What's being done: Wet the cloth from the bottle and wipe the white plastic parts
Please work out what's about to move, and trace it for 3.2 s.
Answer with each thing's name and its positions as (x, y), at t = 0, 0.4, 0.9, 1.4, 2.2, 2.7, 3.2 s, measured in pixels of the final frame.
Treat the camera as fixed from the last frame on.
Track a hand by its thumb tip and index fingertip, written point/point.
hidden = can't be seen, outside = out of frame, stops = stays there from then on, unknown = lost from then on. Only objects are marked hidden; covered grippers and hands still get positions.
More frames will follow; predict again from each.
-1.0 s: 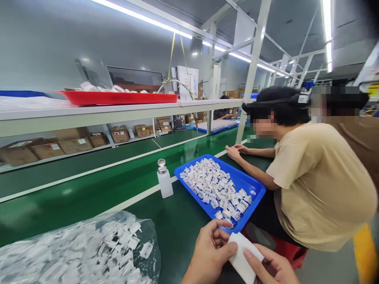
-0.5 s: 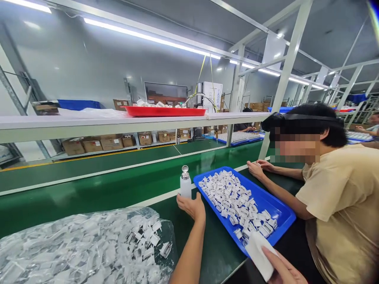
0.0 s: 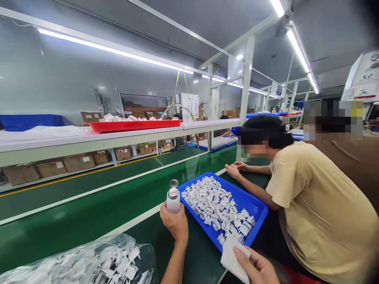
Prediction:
translucent dispenser bottle with metal cap: (173, 202) (206, 217) (211, 217) stops
folded white cloth: (235, 257) (232, 235) (234, 238) (234, 240) (234, 238) (234, 236) (233, 240)
left hand: (178, 201)/(168, 199) (194, 224)/(197, 210) (197, 223)/(208, 214) (201, 223)/(211, 215) (200, 221)/(209, 214) (197, 221)/(206, 213) (199, 220)/(212, 211)
right hand: (234, 247)/(226, 245) (236, 225)/(228, 223) (237, 225)/(233, 227) (235, 226)/(233, 228) (236, 226)/(232, 224) stops

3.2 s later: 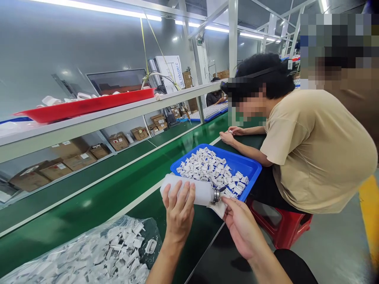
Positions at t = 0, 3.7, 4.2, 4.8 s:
translucent dispenser bottle with metal cap: (190, 191) (159, 182) stops
folded white cloth: (220, 207) hidden hidden (224, 237)
left hand: (184, 195)/(196, 184) (182, 237)/(186, 237) (178, 237)/(183, 228) (187, 241)/(194, 230)

